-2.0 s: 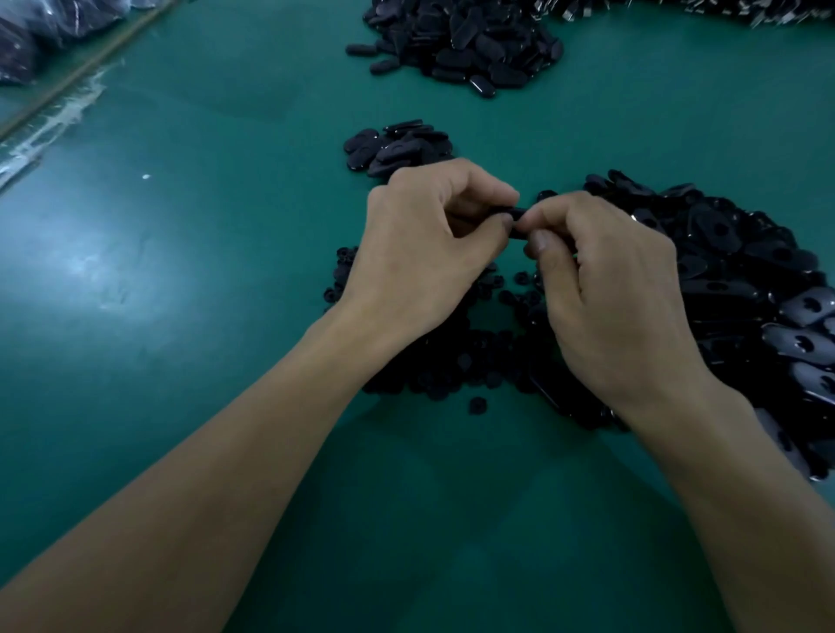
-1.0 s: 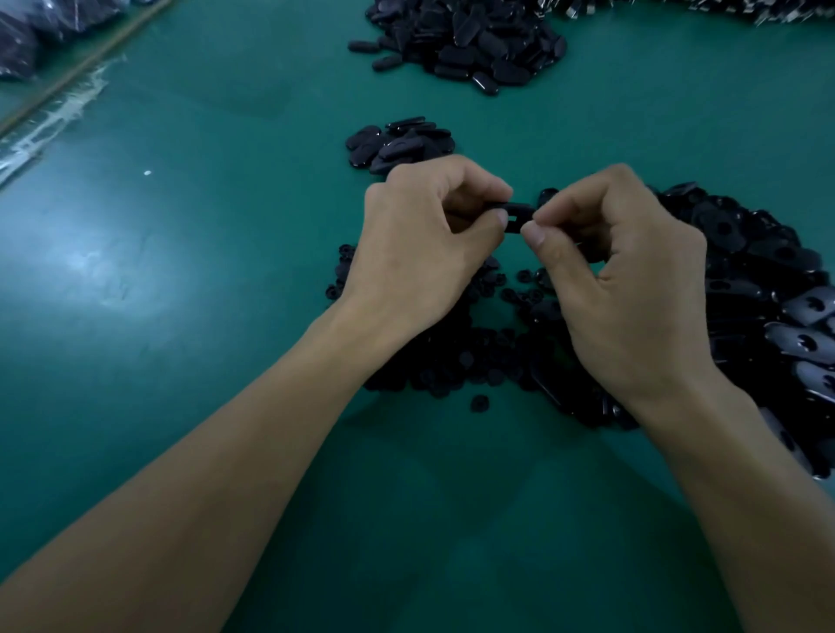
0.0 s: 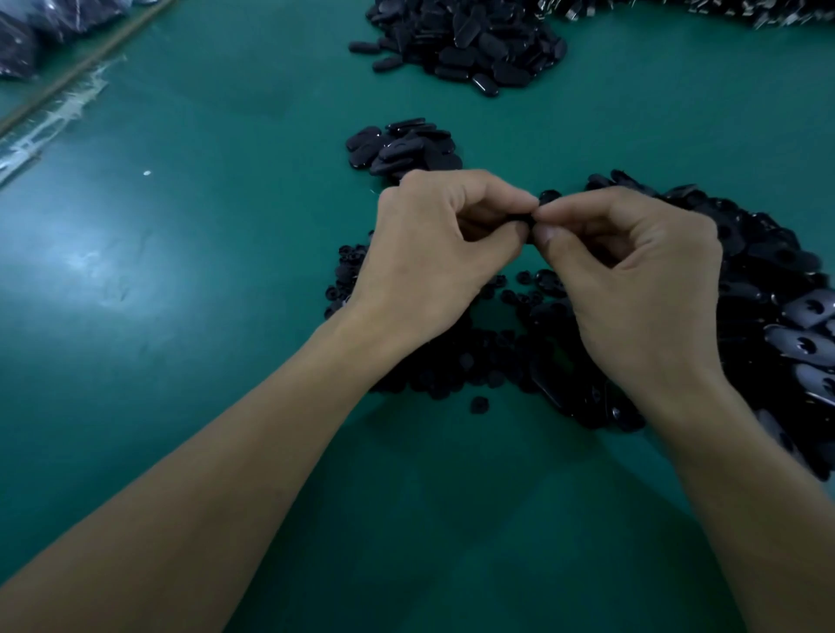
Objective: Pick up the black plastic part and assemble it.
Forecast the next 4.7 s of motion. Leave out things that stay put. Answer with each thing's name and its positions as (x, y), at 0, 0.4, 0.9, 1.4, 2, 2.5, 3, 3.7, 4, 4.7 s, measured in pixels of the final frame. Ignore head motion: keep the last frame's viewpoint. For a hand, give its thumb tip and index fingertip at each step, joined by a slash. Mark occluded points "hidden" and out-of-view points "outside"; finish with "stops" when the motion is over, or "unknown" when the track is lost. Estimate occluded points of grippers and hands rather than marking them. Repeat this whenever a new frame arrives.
black oval plastic plate: (521, 223) (531, 219) (535, 216) (527, 223) (512, 217) (529, 218) (527, 223) (530, 223) (522, 223) (407, 159)
left hand: (513, 229)/(531, 206) (514, 231)/(532, 208) (521, 226)/(540, 203) (518, 232)/(537, 214) (506, 225)/(519, 207) (518, 225)/(524, 202) (517, 232)/(528, 209) (523, 231)/(533, 210) (518, 225)/(526, 205) (395, 146)/(407, 131)
right hand: (542, 220)/(534, 204) (540, 217)/(566, 216) (551, 213)/(593, 217) (543, 228)/(598, 231) (538, 219)/(565, 221) (538, 218)/(547, 198) (533, 228)/(547, 213) (539, 225)/(549, 213) (546, 218)/(544, 207) (545, 250)/(562, 247)

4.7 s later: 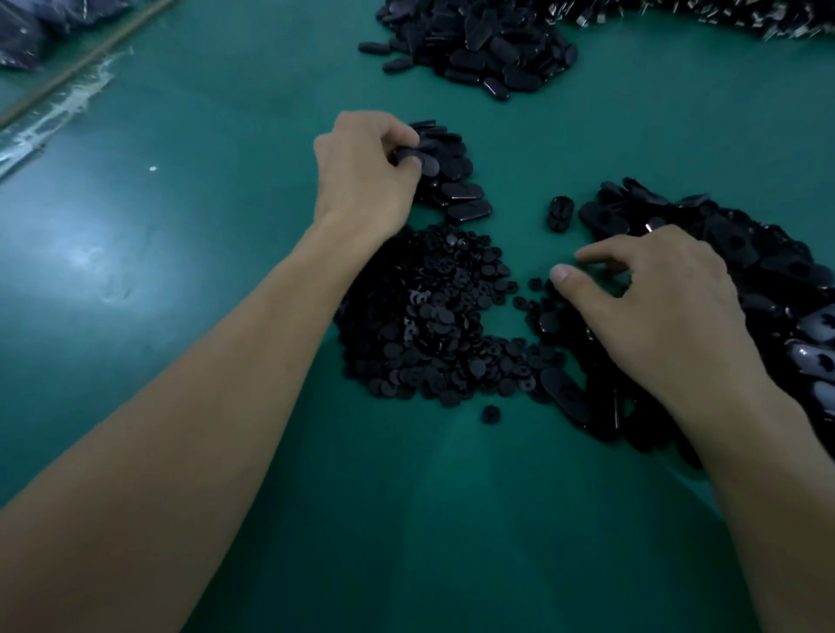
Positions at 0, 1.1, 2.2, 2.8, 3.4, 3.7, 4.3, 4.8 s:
black oval plastic plate: hidden (577, 248) (557, 222) (533, 200) (522, 195) (527, 200) (519, 201) (510, 197)
left hand: (407, 148)/(418, 133) (544, 204)/(510, 244) (538, 209)/(538, 204) (505, 192)/(521, 181) (499, 193)/(511, 178) (502, 197)/(514, 184) (501, 199)/(514, 185) (491, 197)/(504, 183)
right hand: (558, 257)/(574, 255) (543, 239)/(598, 246) (569, 218)/(569, 199) (490, 296)/(500, 265) (493, 296)/(500, 277) (502, 295)/(501, 293) (553, 246)/(541, 256) (554, 244)/(536, 230)

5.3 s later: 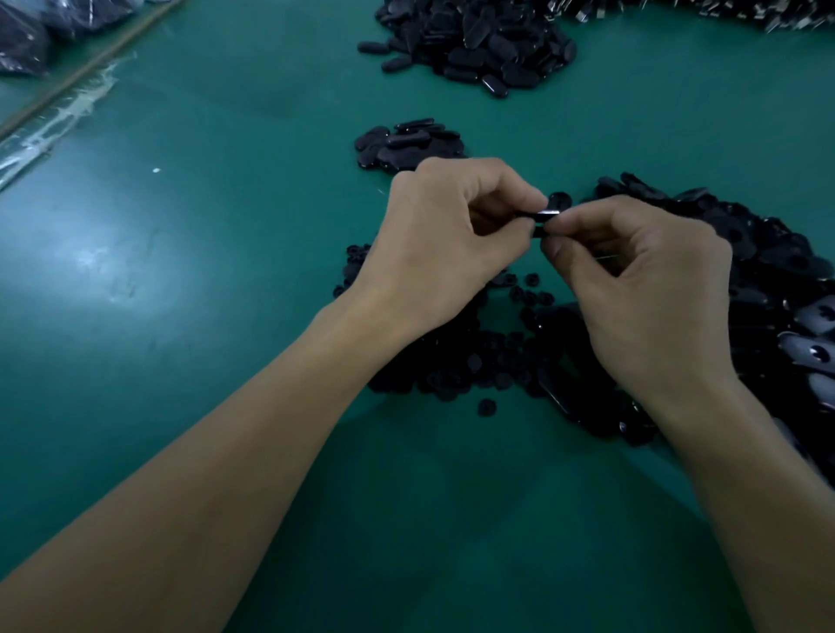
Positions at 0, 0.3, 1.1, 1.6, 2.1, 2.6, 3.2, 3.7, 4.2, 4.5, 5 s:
black oval plastic plate: (538, 218) (535, 228) (540, 232) (543, 223) (526, 223) (542, 214) (546, 216) (540, 210) (446, 159) (427, 158) hidden
left hand: (517, 226)/(538, 211) (520, 234)/(541, 218) (524, 242)/(547, 223) (529, 236)/(550, 216) (516, 232)/(526, 218) (536, 224)/(540, 198) (539, 230)/(547, 195) (529, 217)/(535, 194) (437, 154)/(452, 131) (418, 149)/(423, 133) (447, 148)/(460, 148)
right hand: (549, 231)/(546, 214) (550, 229)/(543, 207) (549, 238)/(606, 230) (562, 231)/(625, 253) (550, 233)/(580, 261) (547, 223)/(551, 204) (546, 225)/(562, 223) (559, 211)/(556, 192) (622, 259)/(626, 227) (620, 255)/(645, 217) (620, 253)/(649, 247)

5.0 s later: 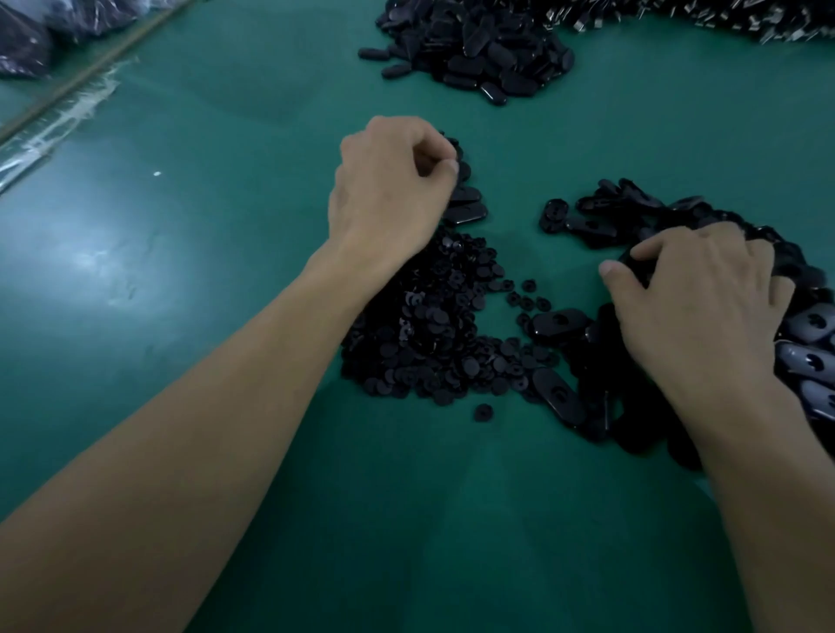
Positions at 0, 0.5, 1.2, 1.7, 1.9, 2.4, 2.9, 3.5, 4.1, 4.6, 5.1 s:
black oval plastic plate: hidden hidden hidden hidden hidden (557, 206) (553, 213) (545, 204) (508, 182) (506, 185) (507, 191)
left hand: (446, 155)/(459, 156) (503, 214)/(508, 224) (498, 218)/(503, 237) (494, 217)/(500, 233) (505, 199)/(502, 214) (555, 216)/(560, 201) (538, 209)/(534, 190) (519, 201)/(528, 187) (484, 187)/(495, 166) (484, 189)/(495, 171) (487, 193)/(500, 175)
right hand: (616, 260)/(644, 254) (615, 258)/(656, 243) (600, 263)/(634, 272) (645, 250)/(635, 230) (651, 214)/(629, 195) (604, 195)/(595, 186) (580, 202)/(583, 174) (569, 209)/(589, 178) (496, 291)/(504, 259) (502, 289)/(504, 278) (493, 293)/(497, 280)

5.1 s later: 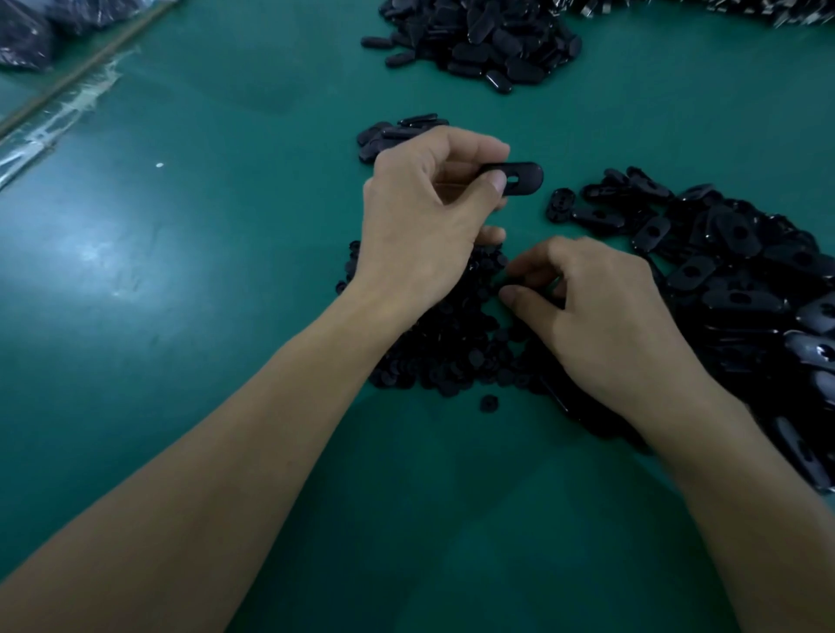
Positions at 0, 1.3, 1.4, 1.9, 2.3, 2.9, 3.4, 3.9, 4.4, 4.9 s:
black oval plastic plate: (513, 179) (530, 204) (534, 211) (541, 218) (549, 215) (550, 219) (537, 221) (543, 213) (546, 214) (556, 222)
left hand: (493, 181)/(506, 162) (512, 207)/(523, 187) (516, 213)/(529, 193) (530, 224)/(547, 206) (534, 225)/(548, 203) (532, 228)/(550, 208) (529, 228)/(543, 207) (532, 223)/(548, 195) (539, 223)/(547, 197) (548, 236)/(555, 208)
right hand: (498, 284)/(503, 270) (551, 219)/(538, 202) (549, 222)/(546, 189) (556, 215)/(559, 187) (562, 214)/(602, 192) (560, 222)/(613, 217) (556, 232)/(584, 249) (555, 218)/(560, 182) (555, 218)/(564, 205) (563, 222)/(574, 212)

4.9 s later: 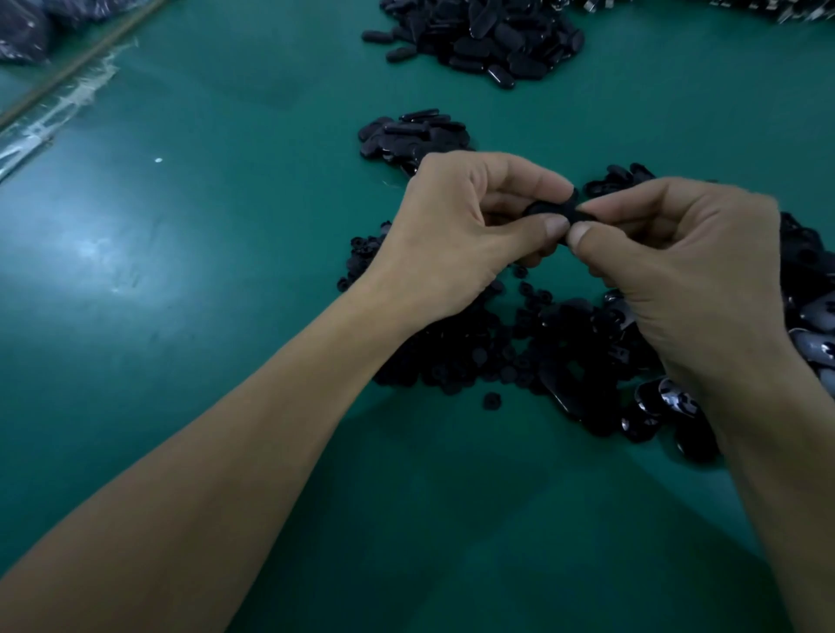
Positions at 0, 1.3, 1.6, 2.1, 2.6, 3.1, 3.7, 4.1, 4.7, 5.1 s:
black oval plastic plate: (561, 218) (549, 223) (545, 216) (431, 144) (436, 158) hidden hidden hidden hidden hidden
black oval plastic plate: hidden hidden hidden hidden hidden hidden hidden (582, 239) (548, 213) (541, 221)
left hand: (552, 232)/(559, 203) (538, 236)/(545, 211) (533, 225)/(542, 206) (416, 143)/(431, 123) (425, 154)/(432, 141) (490, 182)/(494, 188) (541, 195)/(531, 210) (564, 221)/(565, 209) (532, 189)/(539, 185) (535, 187)/(537, 174)
right hand: (568, 218)/(579, 208) (556, 225)/(567, 215) (563, 212)/(565, 199) (630, 253)/(630, 234) (628, 249)/(642, 226) (614, 246)/(627, 248) (686, 185)/(664, 175) (592, 190)/(595, 158) (548, 223)/(562, 173) (543, 225)/(551, 201)

